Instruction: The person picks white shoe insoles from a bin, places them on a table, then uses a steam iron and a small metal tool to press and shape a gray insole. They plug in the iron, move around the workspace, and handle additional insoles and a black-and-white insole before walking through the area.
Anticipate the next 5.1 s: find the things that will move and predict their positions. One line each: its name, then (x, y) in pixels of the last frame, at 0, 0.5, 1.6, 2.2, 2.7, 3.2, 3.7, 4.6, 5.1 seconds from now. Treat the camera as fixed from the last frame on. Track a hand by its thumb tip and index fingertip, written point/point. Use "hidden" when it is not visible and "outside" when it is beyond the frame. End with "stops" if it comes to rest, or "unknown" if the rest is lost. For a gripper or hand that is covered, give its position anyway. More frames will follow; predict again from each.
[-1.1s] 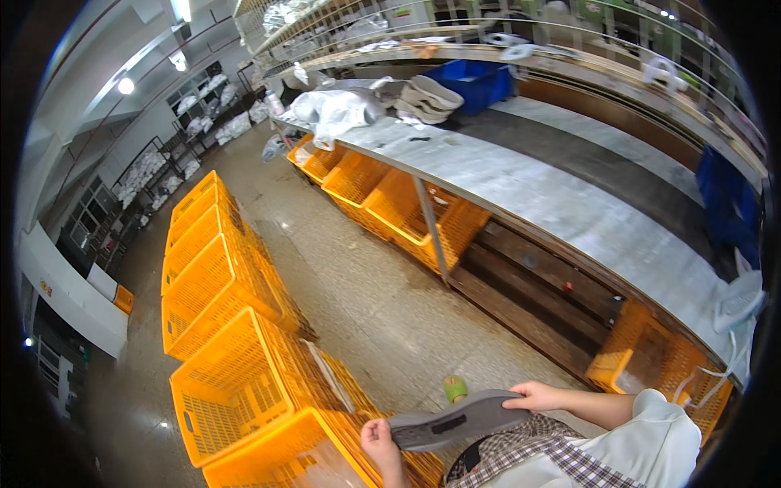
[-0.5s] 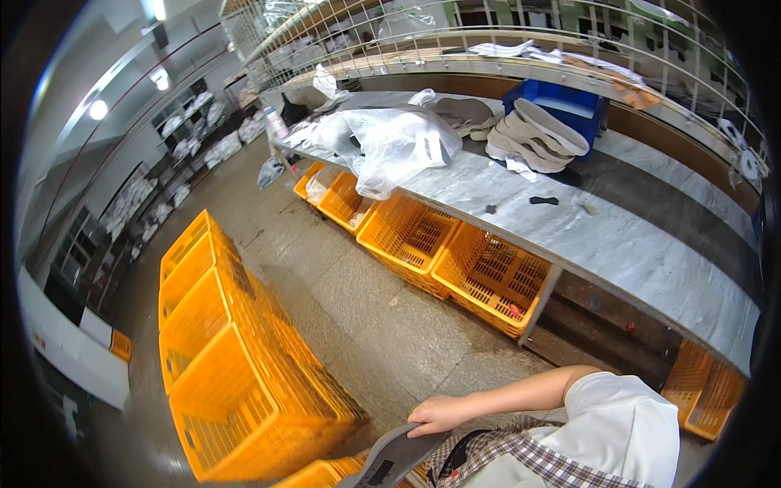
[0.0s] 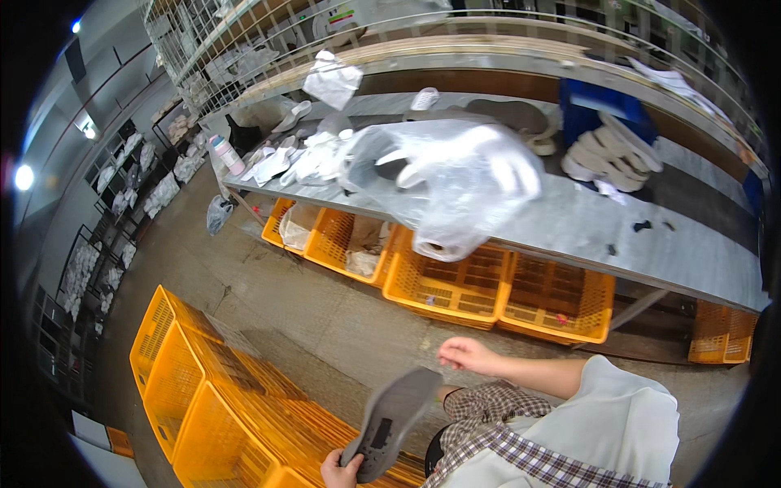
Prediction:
gray shoe sole with black strip: (390, 425) (201, 360) hidden (205, 212) (207, 211) (206, 214) (183, 234) (167, 267) (161, 247)
white shoe sole with black tread: hidden (282, 157) (282, 157) (282, 157) (273, 161) (207, 181) (186, 179) (178, 178) (174, 177)
left hand: (356, 457)/(350, 454) (220, 388)/(216, 389) (194, 233)/(197, 234) (213, 221)/(217, 223) (211, 220)/(211, 222) (206, 224)/(205, 225) (183, 239)/(185, 240) (170, 268)/(170, 267) (164, 248)/(164, 248)
right hand: (439, 359)/(437, 362) (266, 325)/(269, 326) (215, 241)/(220, 244) (267, 195)/(271, 192) (272, 183)/(278, 183) (208, 199)/(204, 193) (186, 196)/(179, 194) (176, 190)/(171, 192) (172, 186)/(168, 188)

